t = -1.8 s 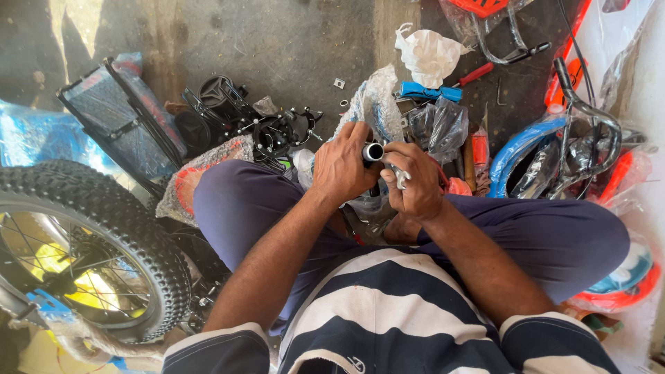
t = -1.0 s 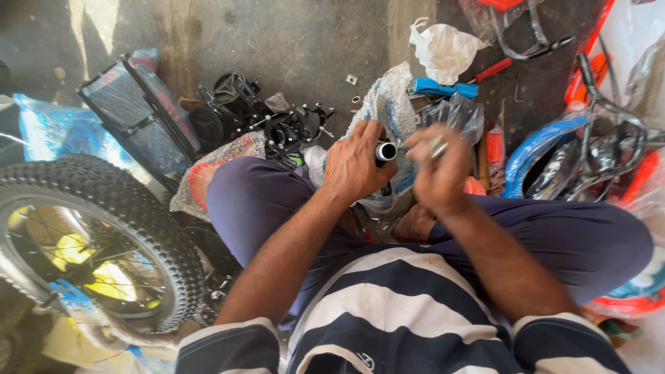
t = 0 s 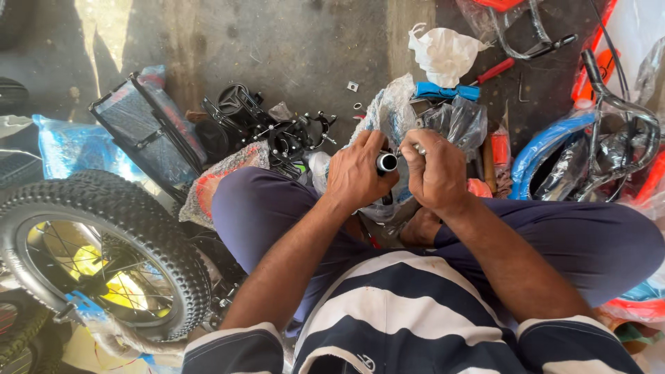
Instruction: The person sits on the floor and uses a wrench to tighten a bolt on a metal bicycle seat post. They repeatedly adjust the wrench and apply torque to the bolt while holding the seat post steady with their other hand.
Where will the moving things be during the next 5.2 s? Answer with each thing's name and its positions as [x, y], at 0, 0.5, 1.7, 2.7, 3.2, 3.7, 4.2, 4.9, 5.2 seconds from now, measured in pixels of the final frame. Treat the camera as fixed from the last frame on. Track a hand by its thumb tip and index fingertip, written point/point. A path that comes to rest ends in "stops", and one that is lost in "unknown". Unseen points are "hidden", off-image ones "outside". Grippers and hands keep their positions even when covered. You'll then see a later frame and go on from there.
silver wrench: [414, 150] [413, 146] [408, 133] [410, 153] [413, 150] [418, 143] [413, 148] [428, 123] [412, 128]
right hand: [409, 143]/[415, 129] [410, 138]/[415, 123] [407, 113]/[407, 101] [401, 143]/[403, 127] [409, 134]/[409, 123] [414, 125]/[414, 118] [408, 131]/[407, 118] [434, 103]/[429, 101] [415, 102]/[410, 104]

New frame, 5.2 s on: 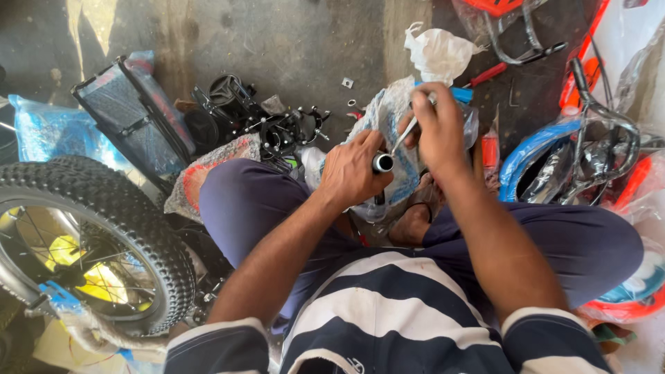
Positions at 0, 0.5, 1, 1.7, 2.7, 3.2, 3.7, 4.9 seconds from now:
left hand: [390, 174]/[379, 150] [389, 173]/[379, 148] [390, 176]/[380, 150] [390, 173]/[379, 147] [382, 160]/[374, 144] [383, 161]/[375, 146] [385, 165]/[377, 141] [390, 166]/[381, 144]
right hand: [415, 99]/[410, 101] [418, 95]/[413, 100] [418, 97]/[412, 101] [421, 94]/[418, 98] [414, 92]/[408, 95] [410, 97]/[407, 97] [403, 127]/[402, 122] [424, 86]/[419, 87]

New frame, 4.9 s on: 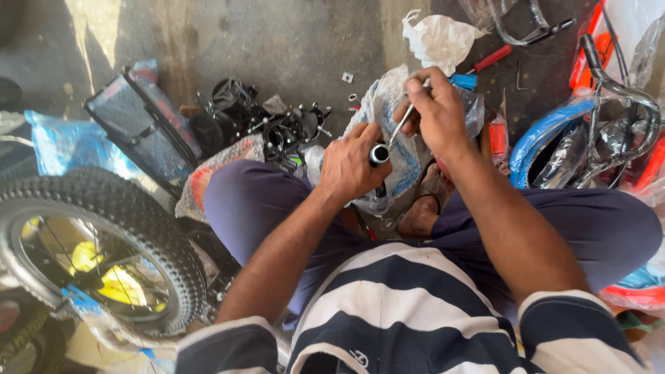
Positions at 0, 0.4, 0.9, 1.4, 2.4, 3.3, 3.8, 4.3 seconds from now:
silver wrench: [407, 114] [412, 120] [412, 120] [415, 121] [485, 179] [331, 51] [336, 41] [322, 29]
wrapped blue bicycle saddle with seat post and backrest: [381, 148] [381, 149] [381, 150] [378, 145] [245, 107] [267, 108] [269, 83] [264, 83]
left hand: [387, 165]/[377, 143] [384, 166]/[374, 145] [384, 165]/[373, 143] [382, 162]/[370, 141] [182, 103]/[188, 83] [243, 108]/[202, 59] [276, 86]/[199, 61] [265, 83]/[204, 72]
right hand: [415, 83]/[411, 84] [409, 92]/[406, 91] [407, 94]/[408, 93] [405, 101]/[404, 99] [465, 185]/[418, 151] [299, 52]/[308, 55] [305, 28]/[300, 42] [291, 17]/[296, 39]

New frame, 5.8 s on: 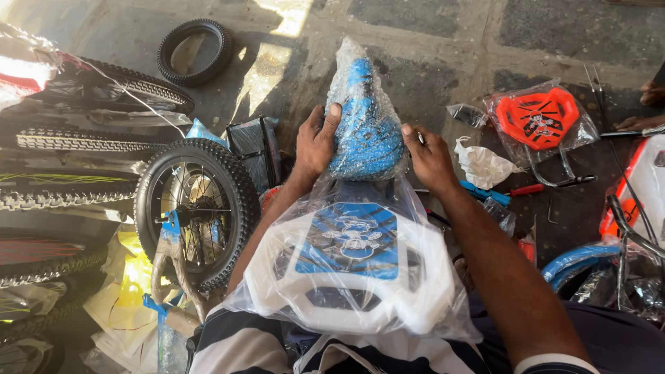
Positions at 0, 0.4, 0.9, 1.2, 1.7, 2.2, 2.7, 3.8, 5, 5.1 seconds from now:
silver wrench: [421, 138] [418, 143] [419, 136] [423, 136] [434, 145] [443, 160] [522, 196] hidden [473, 232] [469, 240]
wrapped blue bicycle saddle with seat post and backrest: [366, 135] [368, 146] [379, 141] [384, 138] [392, 145] [360, 138] [403, 138] [404, 240] [429, 236] [428, 237]
left hand: [337, 107]/[327, 112] [358, 115]/[347, 114] [401, 132]/[353, 121] [405, 129]/[358, 123] [406, 129]/[368, 118] [337, 133]/[335, 122] [403, 163]/[377, 148] outside/[464, 361] [421, 232]/[429, 207] [423, 231]/[429, 212]
right hand: [406, 128]/[405, 137] [406, 134]/[399, 138] [399, 134]/[395, 145] [402, 131]/[396, 138] [416, 137]/[412, 138] [430, 147]/[417, 154] [498, 184]/[488, 184] [434, 230]/[429, 223] [459, 221]/[448, 228] [456, 227]/[451, 237]

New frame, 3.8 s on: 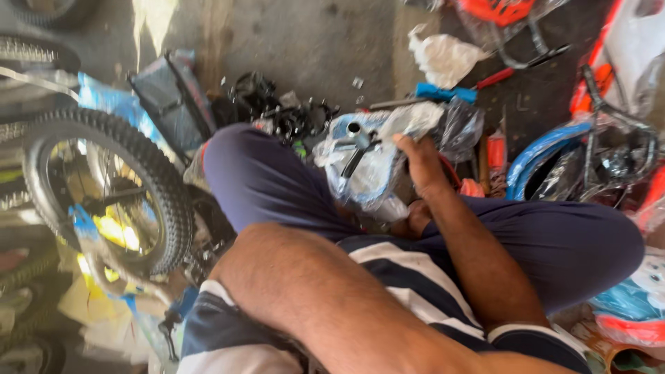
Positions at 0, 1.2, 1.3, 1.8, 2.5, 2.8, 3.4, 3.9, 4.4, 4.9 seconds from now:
silver wrench: hidden [443, 129] [440, 138] [440, 136] [407, 133] [410, 128] [410, 125] [380, 143] [391, 136] [413, 131]
wrapped blue bicycle saddle with seat post and backrest: [369, 156] [395, 146] [394, 147] [383, 143] [384, 153] [382, 156] [381, 157] stops
left hand: [424, 322]/[435, 290] [383, 145]/[389, 113] [385, 144]/[390, 119] [386, 152]/[388, 133] [383, 165]/[377, 137] [382, 171]/[377, 146] [380, 170]/[376, 145] [379, 168]/[373, 142] [380, 170]/[371, 147] [378, 170]/[371, 148]
right hand: [400, 137]/[394, 130] [427, 120]/[416, 129] [424, 126]/[421, 138] [432, 129]/[427, 125] [403, 133]/[414, 115] [414, 108]/[418, 104] [405, 108]/[407, 108] [380, 131]/[383, 121] [399, 124]/[402, 118] [427, 107]/[424, 107]

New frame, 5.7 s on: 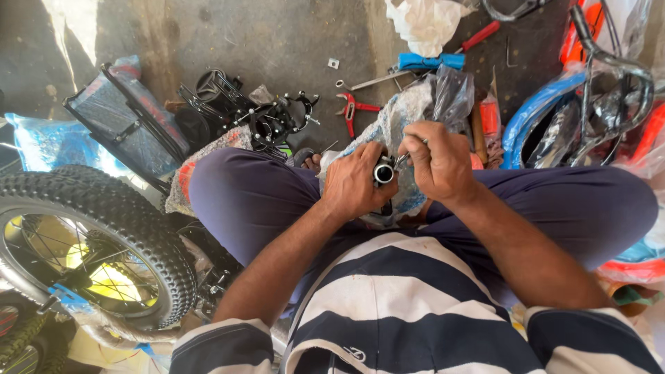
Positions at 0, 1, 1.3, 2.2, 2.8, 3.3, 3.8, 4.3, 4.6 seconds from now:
silver wrench: [408, 153] [430, 130] [408, 152] [429, 129] [430, 131] [417, 136] [413, 132] [408, 153] [418, 134]
right hand: [406, 147]/[408, 136] [439, 104]/[435, 104] [407, 141]/[407, 130] [439, 97]/[434, 99] [441, 98]/[436, 98] [434, 93]/[429, 97] [421, 105]/[417, 108] [409, 140]/[409, 132] [432, 98]/[427, 100]

